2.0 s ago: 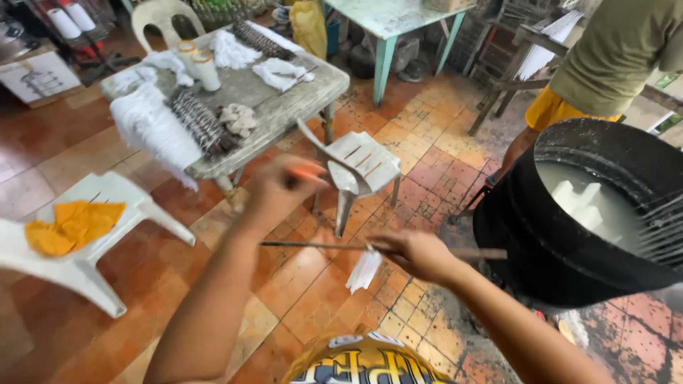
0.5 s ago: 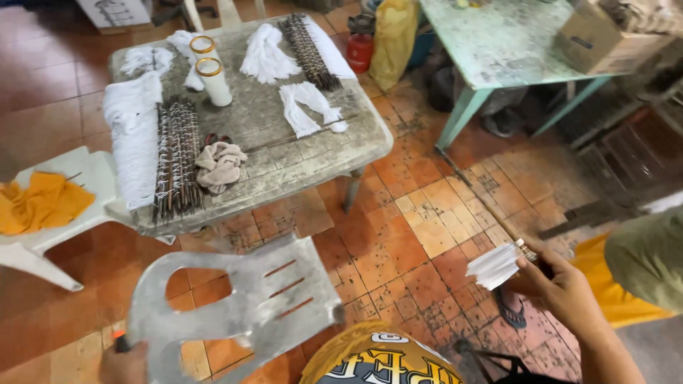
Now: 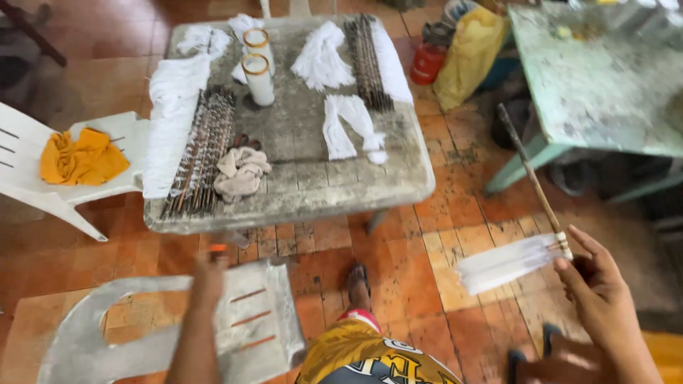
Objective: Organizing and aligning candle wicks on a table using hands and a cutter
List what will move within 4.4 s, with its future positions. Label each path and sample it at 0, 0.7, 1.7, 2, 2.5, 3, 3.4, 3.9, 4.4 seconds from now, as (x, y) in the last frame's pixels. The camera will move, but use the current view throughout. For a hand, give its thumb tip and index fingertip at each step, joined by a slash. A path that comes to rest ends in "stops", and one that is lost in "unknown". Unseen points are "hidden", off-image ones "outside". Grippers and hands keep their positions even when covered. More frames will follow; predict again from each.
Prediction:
wooden rod with white candles: (518, 261) (518, 93) (514, 18) (486, 21) outside outside (424, 96) (377, 129) (376, 109)
orange and black cutter: (218, 252) (329, 139) stops
thin dark stick: (320, 158) (335, 149) outside (372, 42) (372, 42) (372, 42) (372, 42) (372, 42) hidden
knotted bundle of white wicks: (363, 126) (363, 126) (363, 126) (367, 132) (368, 142) (350, 78) stops
slim bundle of white wicks: (336, 131) (336, 131) (309, 35) (329, 31) stops
left hand: (224, 256)/(226, 256) (329, 156)/(333, 150) (340, 24)/(340, 4) (375, 100)/(347, 100) (377, 106)/(370, 110) (468, 28)/(441, 17) (436, 105)/(423, 113) (363, 143)/(355, 140) (411, 136)/(401, 133)
right hand: (560, 265)/(571, 229) (547, 84)/(552, 64) (536, 1)/outside (508, 2)/outside outside outside (424, 64)/(415, 69) (364, 100)/(362, 106) (370, 78)/(356, 78)

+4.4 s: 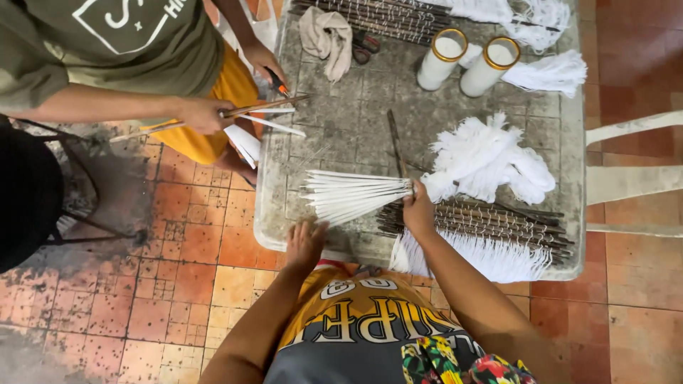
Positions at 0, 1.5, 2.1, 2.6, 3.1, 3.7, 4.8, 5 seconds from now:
wooden rod with white candles: (361, 194) (350, 197) (347, 195) (352, 192) (348, 195) (360, 189) (364, 197) (367, 192)
left hand: (325, 237)/(327, 222) (329, 227)/(324, 213) (332, 204)/(327, 188) (311, 182)/(305, 158) (305, 189)/(307, 173) (325, 257)/(327, 235) (333, 175)/(332, 161) (339, 197)/(340, 180)
right hand: (406, 196)/(414, 180) (364, 202)/(349, 189) (353, 211)/(345, 183) (363, 213)/(363, 182) (351, 201)/(350, 170) (362, 252)/(344, 223) (384, 167)/(383, 157) (398, 149)/(397, 143)

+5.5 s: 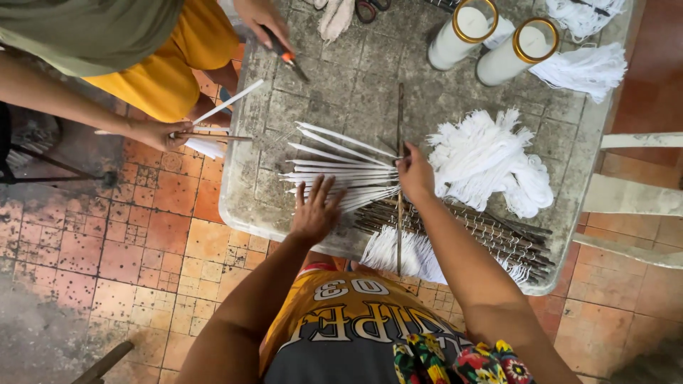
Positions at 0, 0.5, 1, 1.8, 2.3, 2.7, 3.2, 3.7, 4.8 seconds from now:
orange and black cutter: (284, 53) (284, 53) (284, 53) (281, 90) (291, 273) (293, 280) (295, 283) (297, 282) (296, 278)
left hand: (340, 210)/(347, 190) (339, 220)/(341, 196) (296, 94)/(308, 73) (287, 105)/(278, 79) (307, 271)/(299, 265) (316, 272)/(300, 257) (319, 272)/(300, 249) (320, 271)/(302, 246) (324, 271)/(304, 244)
right hand: (395, 165)/(404, 146) (393, 167)/(404, 143) (370, 209)/(374, 184) (352, 239)/(341, 227) (326, 216)/(321, 212) (327, 220)/(319, 218) (315, 228)/(310, 226) stops

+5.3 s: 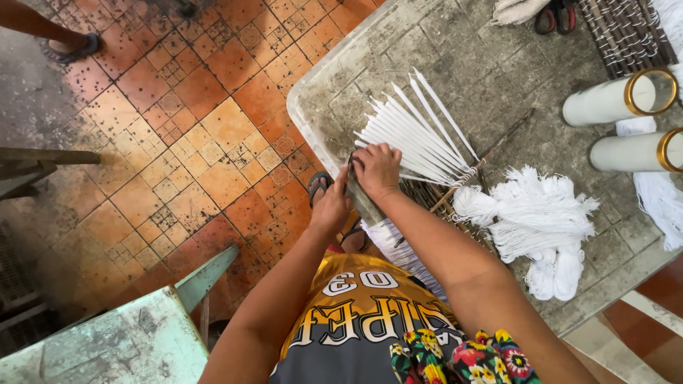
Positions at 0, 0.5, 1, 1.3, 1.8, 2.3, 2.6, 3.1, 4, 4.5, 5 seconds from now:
orange and black cutter: (347, 173) (342, 179) (342, 179) (343, 179) (346, 181) (348, 172) (327, 158) (345, 146) (350, 144) (323, 168) (324, 153)
left hand: (349, 199)/(347, 165) (339, 209)/(341, 176) (341, 199)/(345, 167) (343, 201)/(346, 167) (347, 202)/(348, 171) (345, 206)/(346, 170) (327, 177)/(333, 147) (353, 168)/(352, 160) (353, 161)/(350, 162) (316, 186)/(325, 162) (325, 164)/(332, 143)
right hand: (354, 163)/(355, 157) (355, 163)/(357, 156) (357, 164)/(360, 157) (356, 166)/(360, 158) (356, 166)/(360, 159) (359, 165)/(362, 158) (357, 167)/(361, 159) (372, 178)/(376, 165) (393, 178)/(396, 171) (367, 156)/(368, 149) (368, 155)/(371, 144)

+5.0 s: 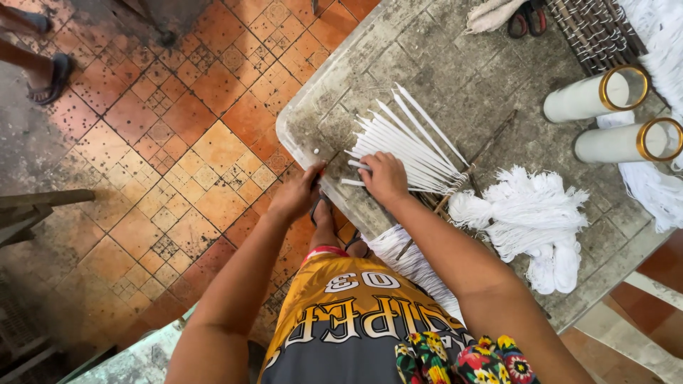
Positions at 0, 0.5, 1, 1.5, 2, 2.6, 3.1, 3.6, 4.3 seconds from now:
orange and black cutter: (317, 178) (320, 189) (334, 186) (340, 175) (342, 173) (328, 178) (337, 178) (318, 156) (340, 153)
left hand: (320, 189)/(324, 167) (324, 207)/(322, 179) (336, 205)/(335, 174) (339, 198)/(337, 171) (337, 198)/(338, 169) (324, 200)/(329, 171) (333, 202)/(337, 172) (316, 188)/(317, 158) (334, 184)/(341, 153)
right hand: (360, 173)/(362, 162) (350, 190)/(352, 177) (351, 170)/(352, 162) (353, 166)/(353, 157) (352, 164)/(351, 157) (350, 165)/(351, 158) (351, 167)/(354, 160) (354, 169)/(355, 160) (358, 154)/(358, 145)

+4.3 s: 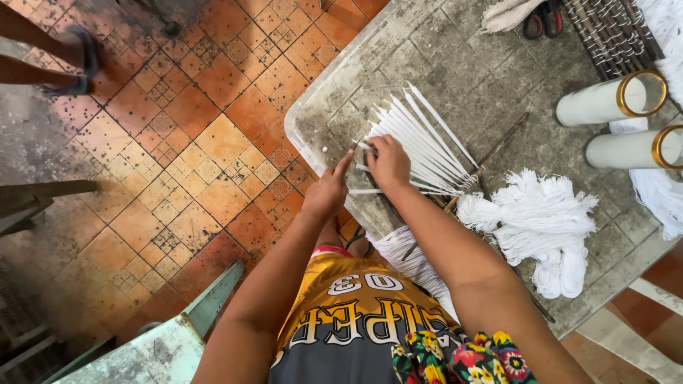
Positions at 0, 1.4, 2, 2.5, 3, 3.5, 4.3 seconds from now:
left hand: (343, 184)/(352, 152) (337, 182)/(340, 148) (340, 179)/(352, 149) (340, 187)/(347, 154) (342, 187)/(348, 156) (342, 188)/(349, 155) (338, 201)/(345, 165)

